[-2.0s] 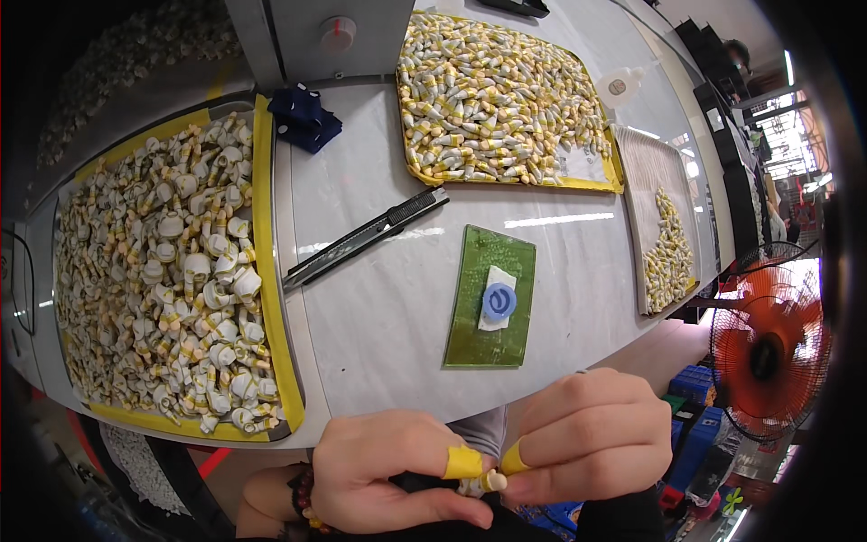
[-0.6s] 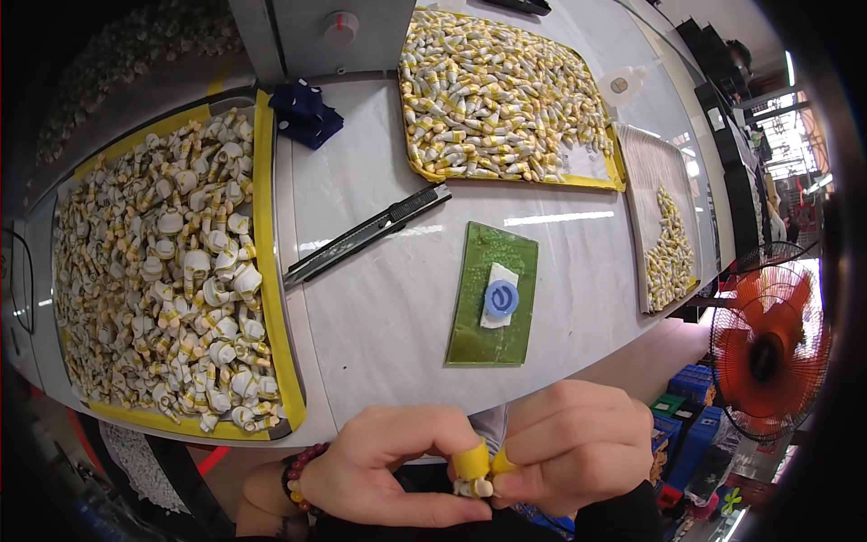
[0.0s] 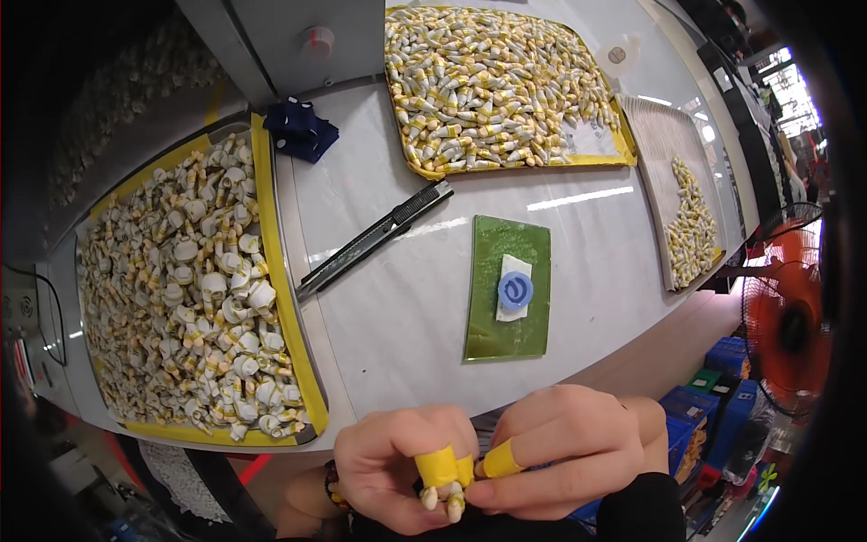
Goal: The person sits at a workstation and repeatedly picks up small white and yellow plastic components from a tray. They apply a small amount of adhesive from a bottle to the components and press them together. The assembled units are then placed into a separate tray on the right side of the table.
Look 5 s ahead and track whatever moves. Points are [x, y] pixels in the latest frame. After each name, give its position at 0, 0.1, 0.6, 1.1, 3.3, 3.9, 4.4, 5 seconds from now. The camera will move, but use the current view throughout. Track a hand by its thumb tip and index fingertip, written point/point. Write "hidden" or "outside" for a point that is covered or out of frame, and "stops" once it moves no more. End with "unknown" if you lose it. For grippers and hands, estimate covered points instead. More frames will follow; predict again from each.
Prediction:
white and yellow plastic figure assembly: [444, 497] [444, 497] [223, 471] hidden hidden hidden hidden hidden
white and yellow plastic figure body: hidden hidden hidden hidden [480, 466] [459, 458] [467, 452] [471, 453]
tapered white and yellow plastic limb: hidden hidden hidden hidden [563, 119] [555, 190] [536, 281] [545, 315]
left hand: [451, 511]/[447, 477] [451, 508]/[447, 477] [244, 471]/[202, 445] [182, 376]/[163, 309] [457, 492]/[503, 451] [441, 484]/[483, 433] [461, 484]/[479, 424] [444, 474]/[480, 431]
right hand: [482, 484]/[477, 484] [486, 495]/[475, 497] [549, 471]/[555, 455] [584, 441]/[579, 426] [580, 121]/[576, 111] [595, 217]/[584, 206] [571, 296]/[550, 280] [570, 327]/[547, 312]

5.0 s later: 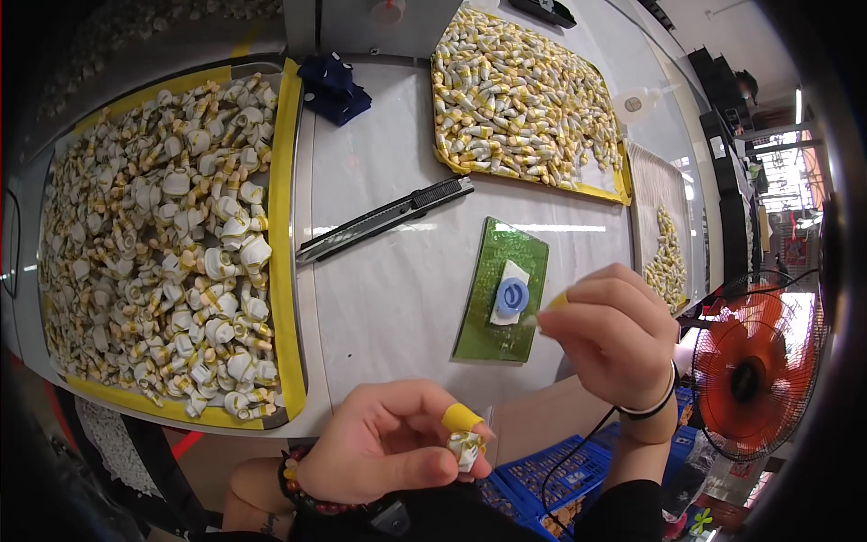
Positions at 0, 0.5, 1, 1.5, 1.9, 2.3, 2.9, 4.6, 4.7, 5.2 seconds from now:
white and yellow plastic figure body: [465, 449] [478, 461] [486, 467] [489, 449] [467, 465] [457, 457] [461, 469] [478, 477] [478, 477] [464, 449]
tapered white and yellow plastic limb: [539, 321] [491, 448] [500, 453] [510, 459] [490, 480] [469, 474] [479, 489] [497, 491] [497, 492] [450, 466]
small white and yellow plastic limb: hidden hidden hidden hidden hidden [667, 243] hidden [495, 469] [497, 470] [476, 470]
left hand: [446, 469]/[467, 428] [458, 455]/[480, 456] [471, 459]/[488, 461] [475, 477]/[497, 437] [477, 490]/[484, 438] [460, 486]/[455, 432] [459, 502]/[473, 447] [468, 484]/[486, 463] [463, 477]/[483, 459] [476, 479]/[473, 430]
right hand: [559, 336]/[545, 318] [530, 436]/[514, 429] [505, 456]/[509, 438] [532, 446]/[527, 442] [619, 457]/[614, 460] [666, 244]/[665, 236] [595, 311]/[584, 300] [513, 472]/[515, 461] [517, 477]/[515, 467] [509, 484]/[526, 467]

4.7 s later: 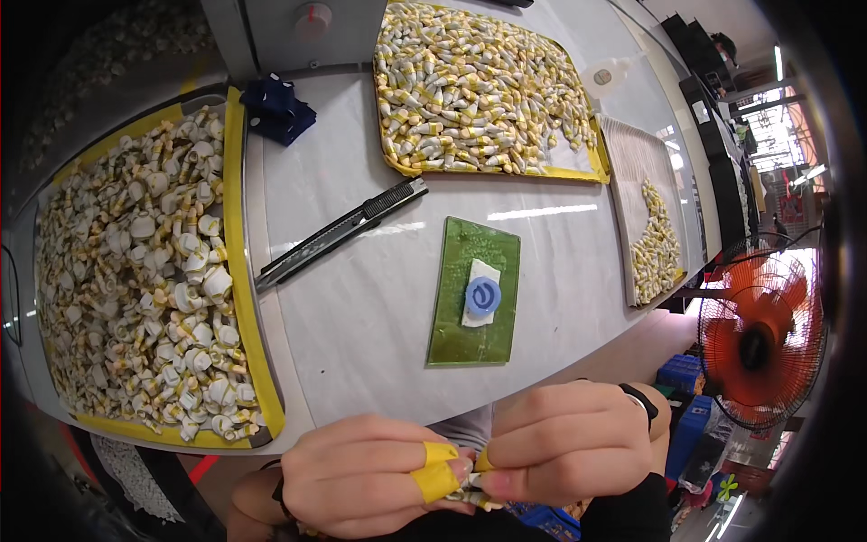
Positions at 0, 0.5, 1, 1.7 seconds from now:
white and yellow plastic figure body: [459, 486] [442, 460] [448, 466] [456, 469]
tapered white and yellow plastic limb: [480, 501] [428, 477] [441, 473] [446, 472]
small white and yellow plastic limb: [477, 480] [455, 480] [462, 488] [467, 486]
left hand: [448, 485]/[458, 470] [457, 489]/[448, 440] [454, 490]/[453, 466] [454, 489]/[455, 462]
right hand: [500, 485]/[494, 476] [492, 492]/[505, 477] [466, 487]/[460, 467] [491, 477]/[475, 462]

